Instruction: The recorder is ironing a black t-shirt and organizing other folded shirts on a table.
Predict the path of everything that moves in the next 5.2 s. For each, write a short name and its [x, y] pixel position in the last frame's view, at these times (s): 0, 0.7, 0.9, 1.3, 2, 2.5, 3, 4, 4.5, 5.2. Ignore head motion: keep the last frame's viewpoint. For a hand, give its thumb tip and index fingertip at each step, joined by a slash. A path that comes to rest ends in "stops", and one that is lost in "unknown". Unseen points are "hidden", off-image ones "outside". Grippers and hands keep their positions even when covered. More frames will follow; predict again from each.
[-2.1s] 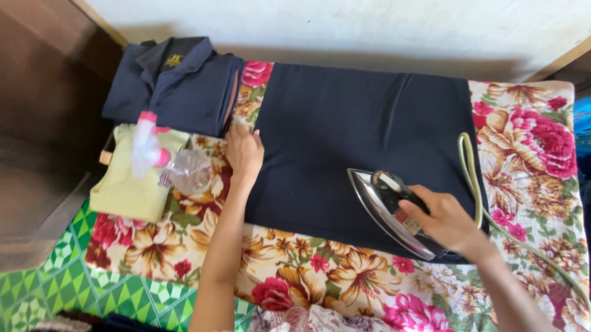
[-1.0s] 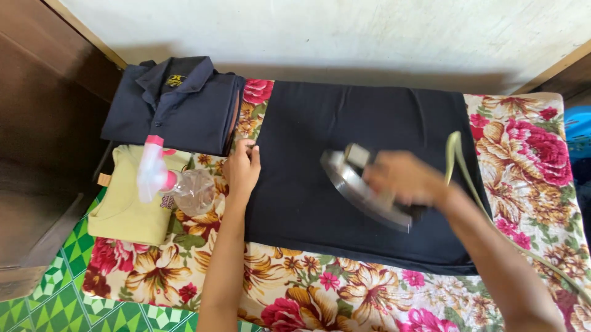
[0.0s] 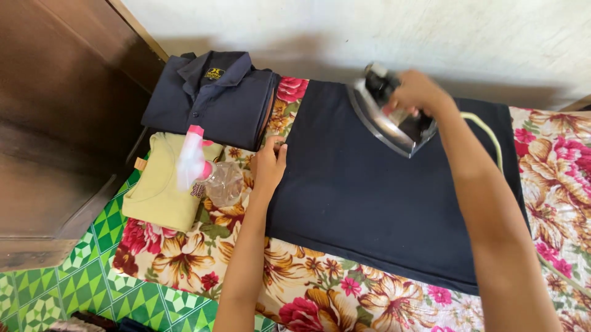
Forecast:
black and chrome iron: [392, 113] [341, 165] [352, 101] [345, 117] [331, 159] [350, 147] [316, 217] [350, 92] [351, 81] [356, 132]
left hand: [284, 144]/[281, 139] [278, 176]/[270, 161] [276, 181]/[271, 169] [281, 203]/[270, 197] [273, 224]/[256, 227] [271, 223]/[255, 228] [269, 223]/[258, 236] [324, 191]/[307, 159] [322, 191]/[305, 158] [304, 176]/[293, 152]
right hand: [391, 102]/[399, 101] [347, 155]/[345, 141] [355, 81]/[358, 73] [350, 108]/[346, 105] [335, 148]/[333, 136] [354, 144]/[354, 136] [324, 214]/[315, 202] [353, 72]/[355, 63] [354, 64]/[359, 56] [364, 119]/[360, 119]

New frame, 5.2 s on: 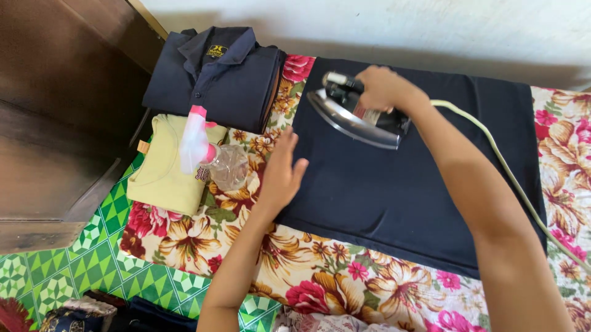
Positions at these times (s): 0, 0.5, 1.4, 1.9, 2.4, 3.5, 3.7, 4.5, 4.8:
black and chrome iron: [360, 113] [330, 195] [396, 76] [411, 195] [400, 244] [355, 219] [419, 220] [454, 89] [401, 163]
left hand: [305, 160]/[293, 135] [264, 155]/[267, 133] [318, 175]/[301, 145] [312, 174]/[298, 147] [277, 180]/[272, 161] [272, 226]/[265, 227] [310, 200]/[302, 188] [306, 143]/[294, 122] [284, 136]/[288, 124]
right hand: [369, 98]/[364, 99] [335, 192]/[326, 182] [405, 52]/[407, 42] [418, 196]/[418, 186] [409, 256]/[403, 238] [363, 215]/[363, 203] [430, 214]/[439, 202] [449, 79]/[461, 81] [406, 164]/[406, 155]

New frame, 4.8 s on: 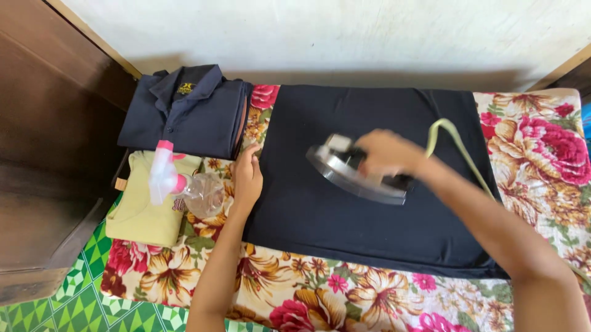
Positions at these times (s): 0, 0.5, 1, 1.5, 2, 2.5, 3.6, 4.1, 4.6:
black and chrome iron: [362, 171] [312, 128] [315, 102] [302, 145] [274, 130] [273, 112] [310, 106] [306, 115] [306, 149]
left hand: [255, 158]/[257, 146] [265, 157]/[257, 145] [267, 156]/[244, 138] [254, 153]/[242, 144] [235, 151]/[225, 142] [239, 153]/[227, 144] [268, 154]/[256, 142] [252, 128]/[235, 112] [264, 137]/[251, 119]
right hand: [366, 171]/[366, 163] [315, 122]/[312, 108] [320, 90]/[317, 91] [295, 139]/[294, 134] [260, 110]/[268, 116] [256, 92]/[264, 103] [303, 85]/[312, 79] [302, 97]/[307, 92] [307, 136]/[309, 127]

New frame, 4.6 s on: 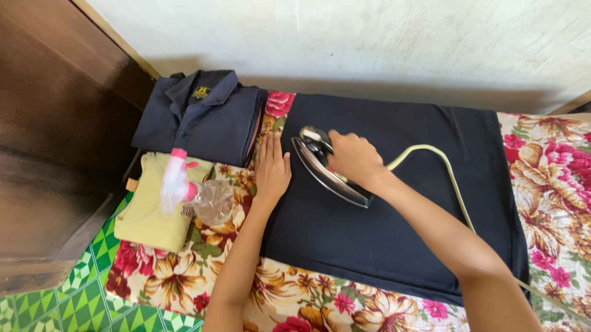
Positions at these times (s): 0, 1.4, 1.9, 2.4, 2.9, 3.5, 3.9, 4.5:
black and chrome iron: [331, 169] [466, 139] [486, 214] [504, 205] [493, 137] [467, 255] [446, 122] [417, 204]
left hand: [287, 151]/[274, 132] [330, 173]/[319, 148] [329, 174]/[318, 148] [331, 173]/[312, 145] [330, 173]/[311, 146] [326, 173]/[311, 148] [327, 175]/[312, 152] [314, 165]/[300, 145]
right hand: [333, 155]/[335, 145] [473, 119]/[484, 109] [498, 209]/[510, 196] [511, 196]/[530, 192] [509, 118]/[511, 113] [478, 263]/[476, 237] [456, 102]/[455, 94] [422, 206]/[420, 191]

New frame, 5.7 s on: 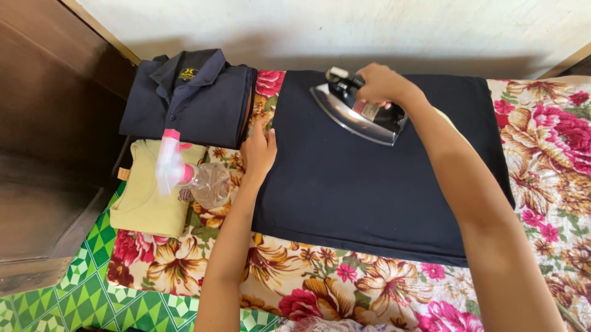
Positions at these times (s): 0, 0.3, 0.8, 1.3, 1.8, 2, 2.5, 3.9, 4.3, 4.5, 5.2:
black and chrome iron: [360, 109] [345, 140] [313, 190] [359, 187] [512, 184] [569, 155] outside hidden outside stops
black t-shirt: [380, 164] [380, 164] [380, 164] [380, 164] [380, 164] [380, 164] [380, 164] [438, 31] [413, 140] [385, 185] [386, 186]
left hand: [272, 129]/[267, 118] [272, 139]/[260, 124] [250, 213]/[239, 193] [295, 187]/[281, 169] [294, 172]/[274, 153] [288, 172]/[269, 156] [269, 178]/[250, 167] outside [177, 136]/[192, 123] [209, 250]/[226, 239] [347, 168]/[340, 163]
right hand: [365, 97]/[362, 97] [347, 135]/[342, 131] [318, 193]/[308, 183] [367, 170]/[377, 161] [534, 168]/[553, 162] outside [558, 147]/outside unknown

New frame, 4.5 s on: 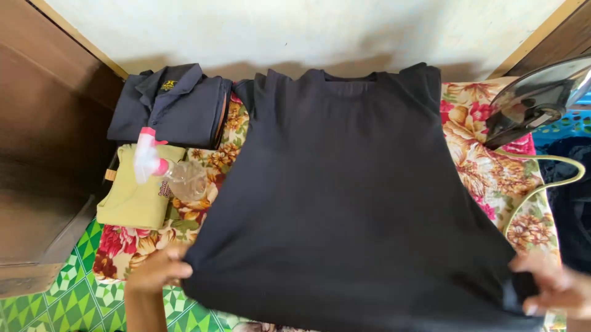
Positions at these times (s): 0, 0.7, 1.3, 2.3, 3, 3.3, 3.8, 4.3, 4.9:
black and chrome iron: [536, 103] [536, 103] [536, 103] [536, 103] outside outside outside outside [586, 183]
black t-shirt: [349, 194] [350, 194] [335, 189] [340, 191] [348, 178] [354, 176] [349, 175] [351, 170] [347, 170]
left hand: [187, 268]/[204, 256] [313, 179]/[308, 175] [439, 104]/[423, 95] [464, 115]/[456, 101] [496, 98]/[500, 98] [503, 122]/[517, 117] [490, 144]/[508, 136] [503, 145]/[511, 146] [481, 119]/[479, 101]
right hand: [534, 296]/[514, 271] [453, 171]/[452, 168] [427, 159]/[421, 148] [490, 181]/[514, 179] outside outside outside outside [586, 180]/[587, 182]

